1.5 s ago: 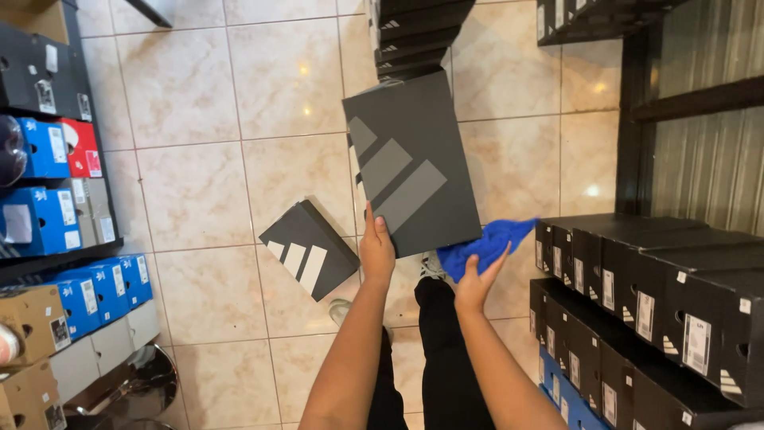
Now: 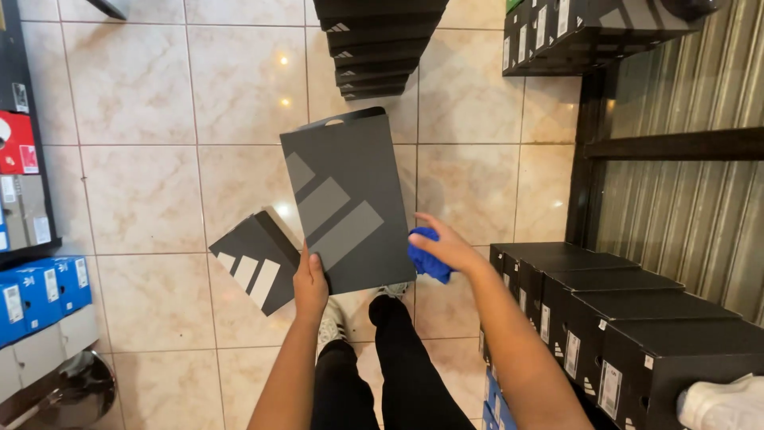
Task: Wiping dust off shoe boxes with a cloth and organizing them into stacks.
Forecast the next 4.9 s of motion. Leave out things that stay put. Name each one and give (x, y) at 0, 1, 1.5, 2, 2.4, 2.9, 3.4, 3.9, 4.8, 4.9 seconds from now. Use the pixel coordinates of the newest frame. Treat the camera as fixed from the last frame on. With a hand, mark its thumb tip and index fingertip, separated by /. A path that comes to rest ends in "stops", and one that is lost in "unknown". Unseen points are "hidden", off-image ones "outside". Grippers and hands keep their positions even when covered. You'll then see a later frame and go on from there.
blue cloth: (427, 254) (467, 324) (496, 371) (536, 359) (474, 287) (606, 239) (568, 233) (532, 217) (497, 247) (500, 247)
black shoe box with gray stripes: (347, 201) (418, 240) (487, 285) (474, 249) (508, 189) (637, 170) (575, 178) (555, 180) (539, 212) (543, 213)
left hand: (314, 254)/(307, 235) (382, 237)/(365, 195) (446, 306)/(455, 225) (431, 256)/(422, 219) (481, 214)/(463, 211) (534, 154)/(504, 139) (523, 148)/(517, 132) (512, 163)/(507, 150) (506, 198)/(503, 185) (510, 198)/(505, 186)
right hand: (408, 239)/(414, 216) (441, 306)/(451, 267) (475, 370)/(488, 334) (529, 343)/(540, 318) (516, 273)/(503, 268) (630, 217)/(606, 226) (587, 215)/(565, 222) (560, 201)/(549, 215) (520, 237)/(520, 247) (522, 241)/(522, 249)

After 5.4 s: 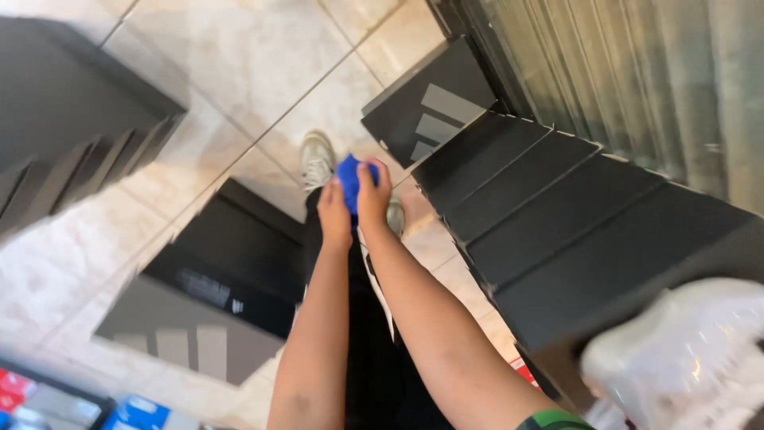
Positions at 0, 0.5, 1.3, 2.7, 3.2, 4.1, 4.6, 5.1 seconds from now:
blue cloth: (352, 182) (192, 387) (107, 328) (258, 375) (235, 419) (222, 371) (202, 381) outside
black shoe box with gray stripes: (189, 332) (189, 332) (189, 332) (189, 332) (189, 332) (189, 332) (187, 331) (173, 360)
left hand: (338, 180)/(341, 176) (180, 380)/(163, 384) (214, 343)/(196, 350) (214, 344)/(202, 341) (242, 424)/(216, 400) (209, 378)/(224, 362) (183, 388)/(199, 365) outside/(206, 391)
right hand: (361, 166)/(367, 156) (220, 415)/(187, 393) (89, 332)/(106, 307) (259, 360)/(262, 355) (208, 394)/(215, 381) (232, 346)/(188, 299) (207, 323)/(190, 285) (205, 331)/(204, 288)

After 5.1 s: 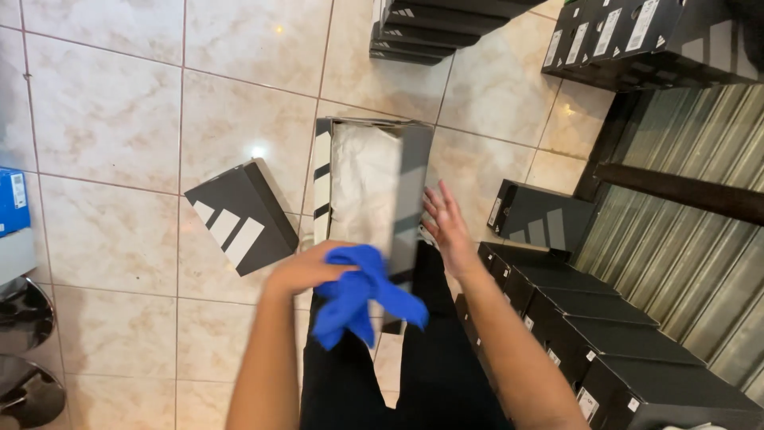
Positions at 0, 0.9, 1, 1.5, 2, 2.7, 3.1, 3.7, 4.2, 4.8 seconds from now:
blue cloth: (358, 295) (484, 160) (484, 161) (440, 293) (268, 283) (352, 251) (468, 184) (585, 231) (586, 181) (564, 201)
black shoe box with gray stripes: (372, 201) (411, 206) (413, 204) (413, 204) (369, 187) (416, 197) (538, 233) (641, 282) (618, 238) (575, 240)
left hand: (365, 269)/(368, 247) (481, 163)/(487, 136) (479, 164)/(481, 141) (425, 307)/(439, 292) (279, 268)/(278, 261) (383, 227)/(364, 201) (502, 226)/(511, 183) (625, 257)/(615, 210) (623, 206)/(602, 181) (583, 219)/(583, 202)
right hand: (442, 209)/(444, 182) (483, 260)/(492, 219) (485, 257)/(494, 215) (492, 266)/(495, 218) (351, 234)/(353, 198) (428, 235)/(437, 222) (550, 243)/(551, 200) (656, 266)/(628, 218) (690, 286)/(684, 295) (550, 248)/(536, 254)

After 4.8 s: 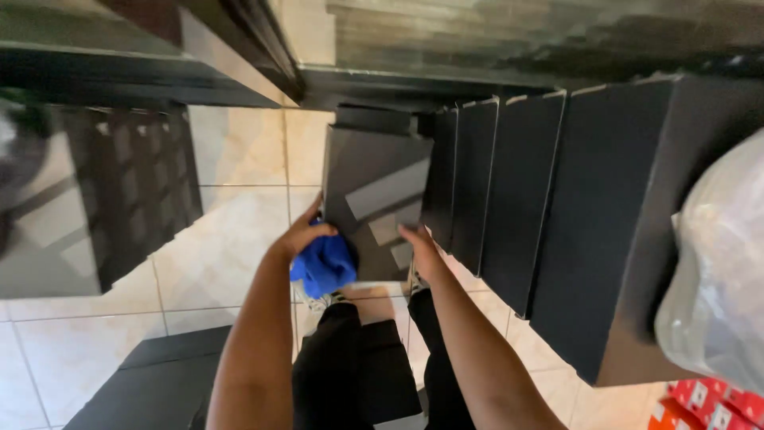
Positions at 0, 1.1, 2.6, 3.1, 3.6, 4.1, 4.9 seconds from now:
blue cloth: (323, 264) (342, 230) outside outside outside outside (290, 426)
black shoe box with gray stripes: (375, 203) (376, 167) (369, 184) stops
left hand: (341, 232)/(323, 193) (336, 208)/(327, 206) outside outside outside outside outside
right hand: (392, 229)/(406, 215) (390, 227)/(414, 203) outside outside outside outside outside/(277, 423)

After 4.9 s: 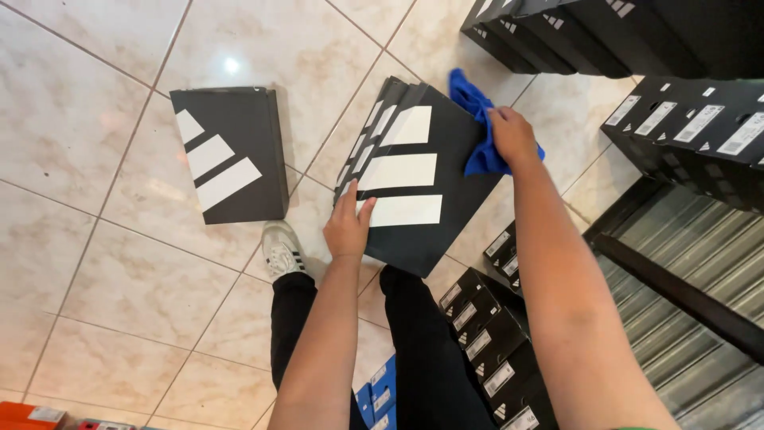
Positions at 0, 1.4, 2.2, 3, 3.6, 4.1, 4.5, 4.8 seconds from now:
blue cloth: (485, 129) (354, 283) (382, 130) (537, 238) (511, 301) (539, 204) (359, 266) (323, 266)
black shoe box with white stripes: (427, 179) (427, 179) (427, 179) (461, 219) (448, 213) (459, 214) (449, 203) (431, 180)
left hand: (374, 198)/(354, 179) (350, 305)/(339, 262) (391, 131)/(384, 127) (512, 259)/(535, 230) (496, 326)/(505, 316) (519, 236)/(530, 219) (358, 250)/(359, 252) (341, 236)/(318, 235)
right hand: (485, 109)/(488, 109) (342, 286)/(336, 276) (398, 230)/(435, 179) (484, 307)/(538, 261) (520, 315)/(544, 270) (514, 317)/(543, 271) (446, 285)/(489, 234) (390, 216)/(410, 180)

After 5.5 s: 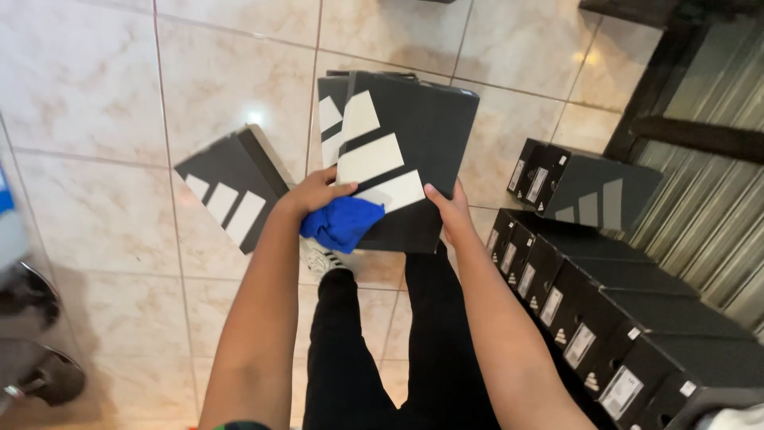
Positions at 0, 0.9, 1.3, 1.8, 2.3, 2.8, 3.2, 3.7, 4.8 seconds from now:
blue cloth: (341, 222) (394, 249) (365, 298) (350, 186) (454, 218) (579, 209) (564, 206) (593, 198) (646, 214)
black shoe box with white stripes: (400, 161) (373, 185) (380, 193) (391, 182) (512, 211) (642, 227) (616, 230) (635, 219) (736, 241)
left hand: (357, 189)/(348, 177) (364, 228)/(359, 229) (377, 244)/(362, 250) (373, 161)/(364, 133) (482, 177)/(467, 152) (619, 185)/(606, 159) (603, 184)/(592, 165) (626, 180)/(615, 162) (675, 194)/(632, 184)
right hand: (423, 187)/(446, 168) (404, 171)/(403, 139) (449, 196)/(483, 193) (395, 220)/(385, 220) (529, 226)/(511, 235) (639, 245)/(604, 266) (618, 244)/(593, 261) (625, 231)/(604, 247) (634, 225)/(658, 208)

